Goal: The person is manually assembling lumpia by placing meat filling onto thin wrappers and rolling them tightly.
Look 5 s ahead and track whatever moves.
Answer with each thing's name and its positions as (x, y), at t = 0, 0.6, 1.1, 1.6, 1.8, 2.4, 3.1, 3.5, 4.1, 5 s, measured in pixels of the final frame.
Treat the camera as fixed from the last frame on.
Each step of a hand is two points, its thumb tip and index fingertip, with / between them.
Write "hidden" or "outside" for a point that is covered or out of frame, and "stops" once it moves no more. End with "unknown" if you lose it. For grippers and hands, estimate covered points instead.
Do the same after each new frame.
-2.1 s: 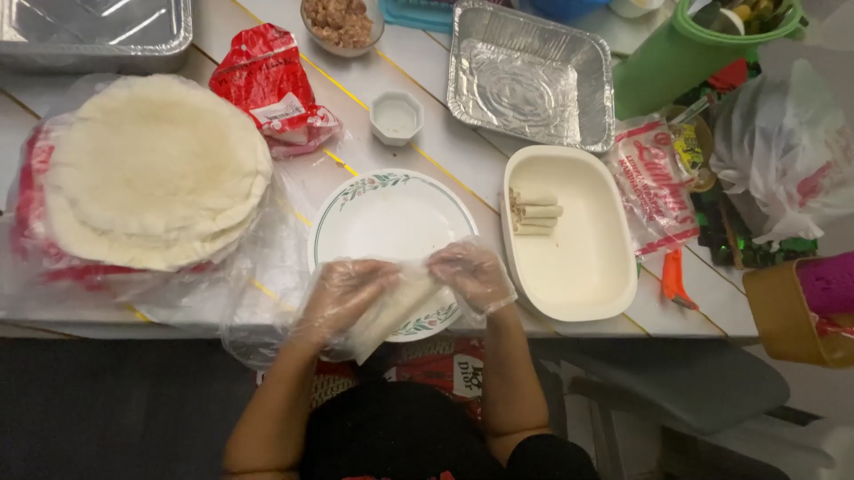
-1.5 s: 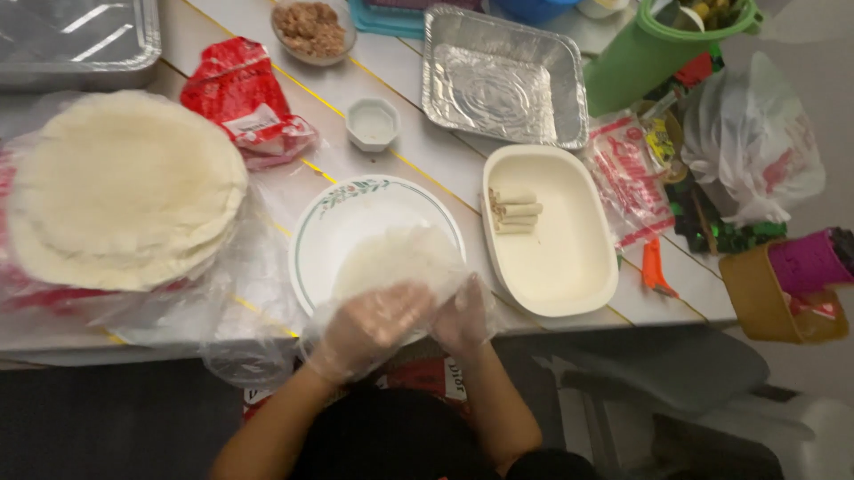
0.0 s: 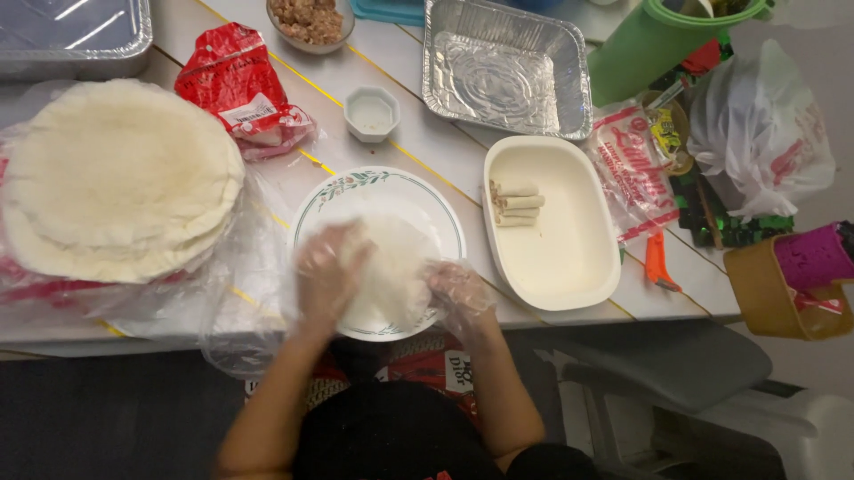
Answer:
thin round lumpia wrapper: (390, 273) (375, 259) (372, 259) (372, 260) (372, 260) (374, 259) (378, 273) (382, 274) (406, 276) (404, 276)
left hand: (385, 239)/(345, 239) (418, 304)/(401, 291) (373, 311)/(380, 303) (383, 312)/(381, 309) (388, 310)/(388, 306) (387, 302)/(385, 299) (370, 280)/(372, 271) (363, 277)/(338, 240) (361, 273)/(368, 280) (374, 254)/(378, 254)
right hand: (426, 276)/(422, 273) (411, 282)/(423, 266) (413, 275)/(425, 273) (400, 295)/(412, 266) (398, 294)/(412, 267) (396, 291)/(404, 270) (390, 297)/(405, 273) (391, 298)/(395, 271) (443, 236)/(446, 242) (419, 228)/(422, 232)

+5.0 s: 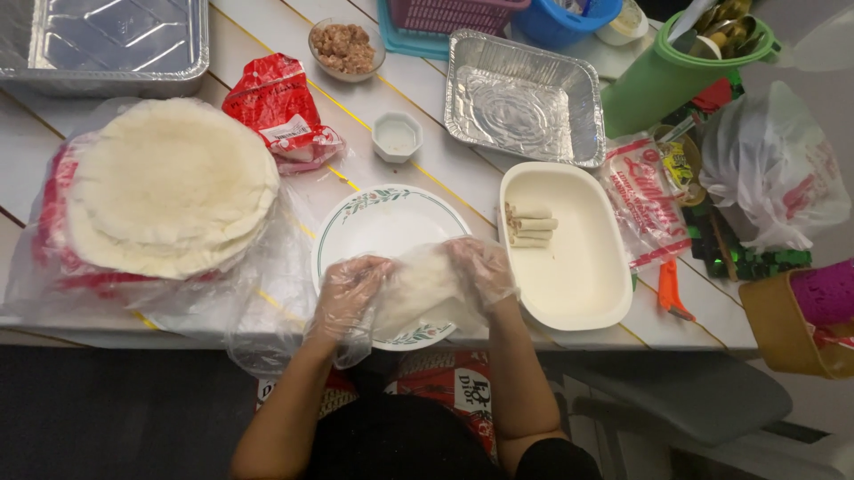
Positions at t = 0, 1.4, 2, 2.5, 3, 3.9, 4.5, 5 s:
thin round lumpia wrapper: (420, 288) (413, 279) (420, 276) (401, 261) (396, 263) (403, 264) stops
left hand: (394, 264)/(397, 265) (369, 277)/(374, 253) (380, 296)/(387, 265) (371, 296)/(363, 258) (368, 292)/(361, 271) (394, 300)/(391, 296) (388, 302)/(386, 301) (387, 307)/(385, 307)
right hand: (437, 243)/(439, 247) (448, 247)/(449, 241) (443, 236)/(443, 231) (382, 309)/(392, 285) (398, 298)/(409, 291) (394, 300)/(396, 294) stops

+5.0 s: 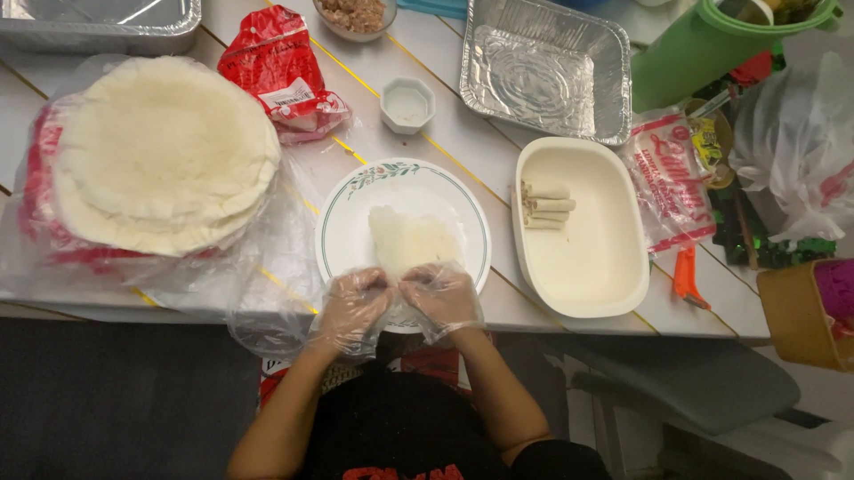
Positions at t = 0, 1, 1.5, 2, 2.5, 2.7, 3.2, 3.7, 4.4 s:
thin round lumpia wrapper: (414, 244) (405, 249) (424, 307) (429, 285) (424, 265) (427, 251) (432, 244) (416, 286) (414, 236)
left hand: (396, 292)/(393, 291) (383, 286)/(380, 281) (385, 259)/(389, 231) (394, 276)/(392, 247) (375, 267)/(347, 243) (361, 258)/(348, 237) (357, 263)/(353, 232) (412, 258)/(420, 242) (390, 200)/(389, 186)
right hand: (400, 290)/(404, 284) (401, 312)/(405, 275) (455, 257)/(451, 251) (464, 247)/(472, 217) (464, 256)/(471, 226) (427, 295)/(422, 265) (396, 283)/(408, 272) (458, 253)/(456, 237) (445, 200)/(442, 186)

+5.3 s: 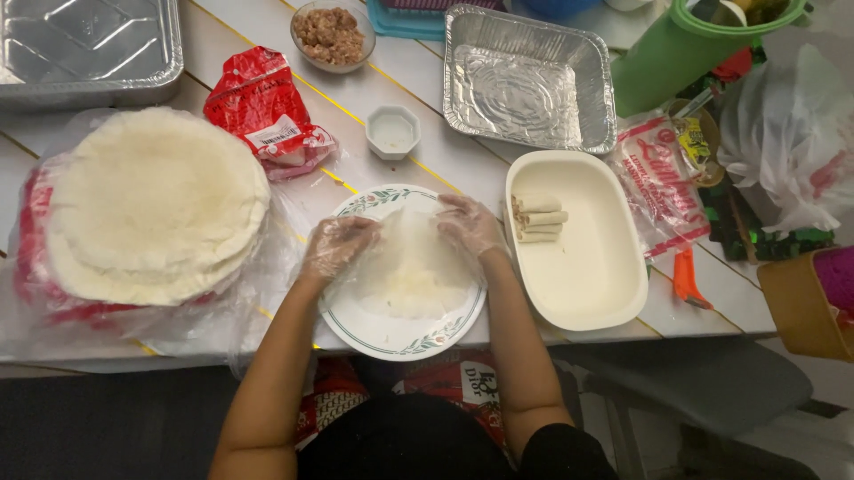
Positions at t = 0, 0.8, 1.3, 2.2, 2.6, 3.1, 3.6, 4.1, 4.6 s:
thin round lumpia wrapper: (408, 264) (409, 260) (404, 288) (399, 275) (402, 279) stops
left hand: (382, 237)/(378, 227) (371, 240)/(376, 234) (356, 310)/(357, 319) (383, 238)/(388, 229) (365, 243)/(384, 228) (377, 245)/(379, 236) (381, 243)/(385, 231) (388, 257)/(389, 238) (398, 255)/(401, 234)
right hand: (436, 226)/(435, 200) (446, 226)/(450, 200) (440, 326)/(433, 310) (411, 207)/(413, 210) (414, 230)/(411, 209) (414, 229)/(414, 212) (410, 237)/(410, 237) (411, 238)/(409, 233) (407, 239)/(408, 223)

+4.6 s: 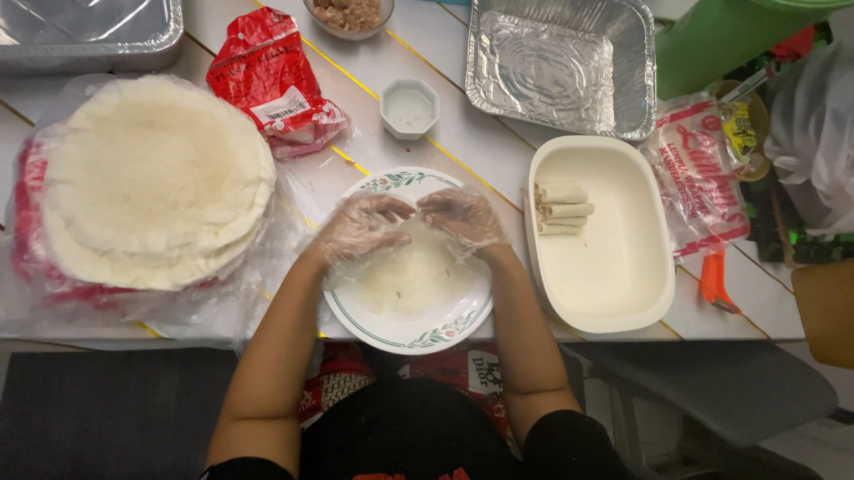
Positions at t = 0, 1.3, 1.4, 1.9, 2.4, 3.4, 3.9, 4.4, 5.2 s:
thin round lumpia wrapper: (411, 271) (415, 246) (421, 238) (426, 223) (429, 223) (443, 212) (442, 223) (450, 284) (434, 275)
left hand: (409, 240)/(413, 217) (392, 226)/(390, 211) (395, 238)/(391, 220) (364, 199)/(380, 192) (385, 226)/(387, 204) (392, 219)/(397, 196) (395, 231)/(400, 203) (407, 258)/(430, 219) (432, 233)/(416, 219)
right hand: (419, 222)/(421, 205) (438, 204)/(445, 188) (449, 192)/(454, 180) (474, 176)/(480, 164) (473, 164)/(480, 157) (404, 237)/(408, 199) (430, 224)/(435, 201) (484, 224)/(481, 203) (465, 249)/(480, 219)

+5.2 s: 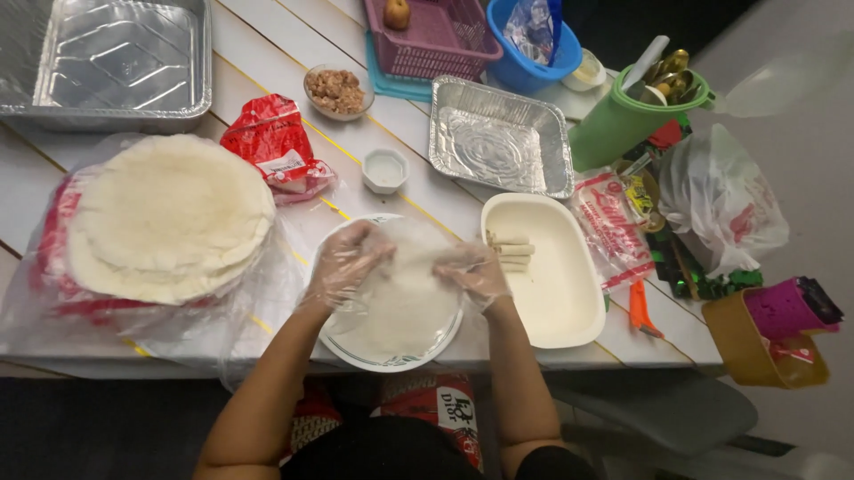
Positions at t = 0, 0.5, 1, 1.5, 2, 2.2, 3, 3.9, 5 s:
thin round lumpia wrapper: (404, 293) (401, 294) (405, 262) (401, 272) (403, 272) (404, 271) (405, 266) (397, 285) (395, 284)
left hand: (403, 251)/(391, 244) (371, 244)/(373, 245) (350, 285)/(352, 277) (367, 325)/(355, 311) (375, 316)/(361, 298) (377, 310)/(363, 290) (375, 318)/(358, 273) (374, 294)/(369, 290) (383, 331)/(382, 322)
right hand: (430, 273)/(442, 252) (444, 253)/(452, 249) (414, 299)/(406, 294) (413, 326)/(405, 320) (414, 326)/(411, 325) (414, 328)/(414, 331) (396, 312)/(398, 308) (396, 306)/(402, 295) (382, 322)/(392, 311)

